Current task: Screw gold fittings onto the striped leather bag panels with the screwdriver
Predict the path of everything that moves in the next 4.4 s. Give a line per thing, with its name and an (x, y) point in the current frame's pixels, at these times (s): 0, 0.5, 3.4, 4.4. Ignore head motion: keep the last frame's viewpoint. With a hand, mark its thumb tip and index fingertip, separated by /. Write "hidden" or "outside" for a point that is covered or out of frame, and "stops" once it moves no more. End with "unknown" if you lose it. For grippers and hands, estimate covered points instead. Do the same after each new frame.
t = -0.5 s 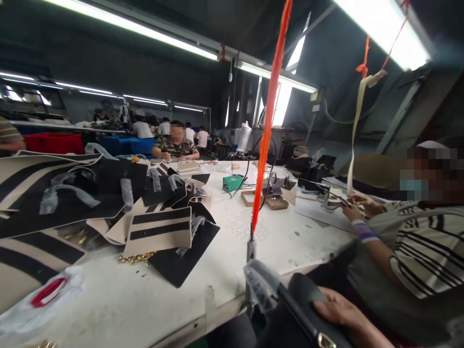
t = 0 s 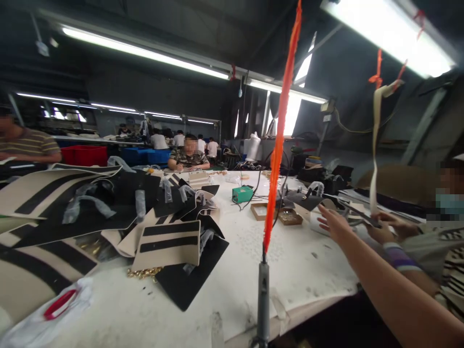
black leather bag panel with wrapped handle and gold fittings: (313, 203) (267, 210) stops
beige and black striped bag panel with wrapped handle: (167, 246) (167, 246) outside outside

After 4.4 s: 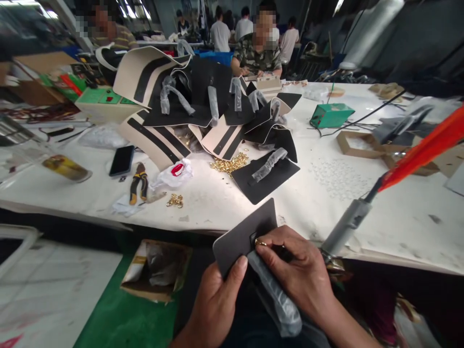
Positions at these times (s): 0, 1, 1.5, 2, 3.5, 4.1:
beige and black striped bag panel with wrapped handle: (255, 271) (248, 297) (247, 325) (238, 301) (263, 281) (256, 261)
small gold fitting: (259, 242) (257, 269) (266, 327) (252, 305) hidden hidden
left hand: (245, 257)/(251, 248) (243, 296)/(246, 279) unknown
right hand: (261, 246)/(257, 248) (255, 347)/(265, 272) outside/(265, 324) (269, 345)/(252, 300) (267, 272)/(268, 282) (266, 223)/(265, 226)

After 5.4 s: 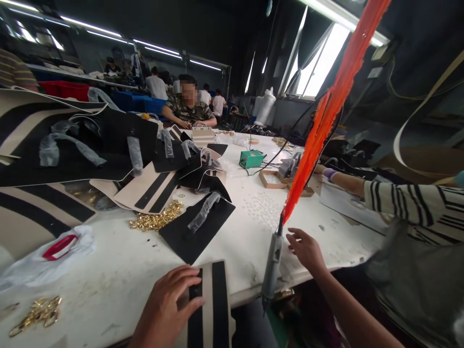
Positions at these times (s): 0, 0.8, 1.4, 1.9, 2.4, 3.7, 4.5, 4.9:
beige and black striped bag panel with wrapped handle: (207, 314) (202, 325) outside outside outside outside outside outside
grey electric screwdriver: (272, 266) (272, 266) (272, 266) (272, 266) (272, 266) (257, 261) (215, 262) (204, 266)
left hand: (197, 293)/(199, 282) (197, 297)/(200, 285) (206, 309)/(203, 291) (207, 307)/(203, 288) (206, 307)/(203, 286) (208, 308)/(206, 290) stops
right hand: (289, 233)/(287, 232) (290, 234)/(289, 240) (314, 247)/(315, 246) (201, 295)/(200, 302) (199, 293)/(201, 298) (235, 269)/(240, 262) (195, 269)/(204, 273) unknown

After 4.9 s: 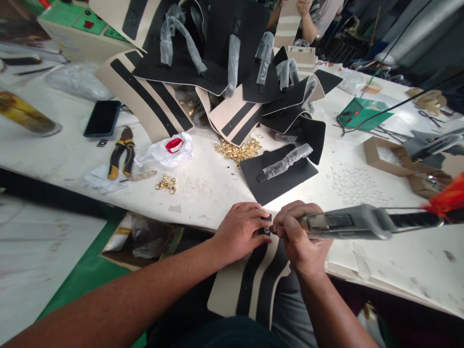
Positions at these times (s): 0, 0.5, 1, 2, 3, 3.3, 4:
beige and black striped bag panel with wrapped handle: (248, 276) (247, 276) (250, 278) (263, 295) (183, 281) (187, 301) (245, 302)
grey electric screwdriver: (327, 219) (309, 215) (371, 244) (383, 276) stops
small gold fitting: hidden hidden hidden hidden (162, 192) (168, 197) (260, 283)
left hand: (271, 240)/(272, 228) (270, 237)/(270, 231) (270, 240)/(272, 226) (170, 249)/(229, 250) (189, 269)/(199, 258) (183, 273)/(195, 255) (244, 295)/(250, 278)

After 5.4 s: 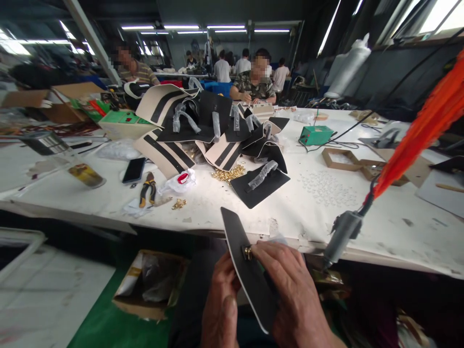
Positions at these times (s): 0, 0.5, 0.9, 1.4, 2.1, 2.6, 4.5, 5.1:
beige and black striped bag panel with wrapped handle: (249, 273) (253, 281) (257, 261) (256, 245) (250, 250) (251, 244) (248, 257) (244, 260)
small gold fitting: (247, 253) (253, 275) hidden hidden hidden hidden hidden hidden
left hand: (230, 285)/(239, 256) (246, 284)/(225, 244) (247, 258)/(244, 249) (250, 228)/(249, 222) (246, 222)/(237, 197) (248, 223)/(252, 216) (255, 231)/(254, 221) (255, 231)/(255, 221)
right hand: (262, 284)/(248, 252) (268, 298)/(253, 270) (259, 254)/(250, 251) (258, 226)/(257, 232) (259, 222)/(257, 226) (277, 226)/(275, 220) (311, 248)/(311, 247) (253, 223)/(252, 228)

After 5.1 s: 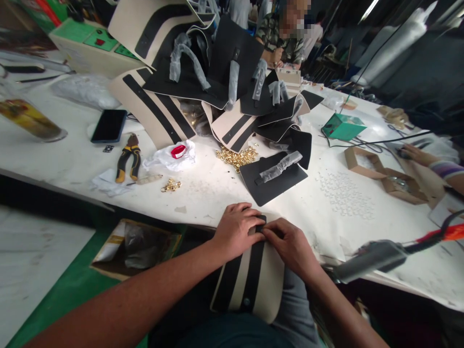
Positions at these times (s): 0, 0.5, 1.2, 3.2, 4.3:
grey electric screwdriver: (368, 261) (368, 261) (368, 260) hidden (329, 213)
right hand: (265, 229)/(263, 233) (263, 228)/(263, 232) (351, 257)/(359, 266) unknown

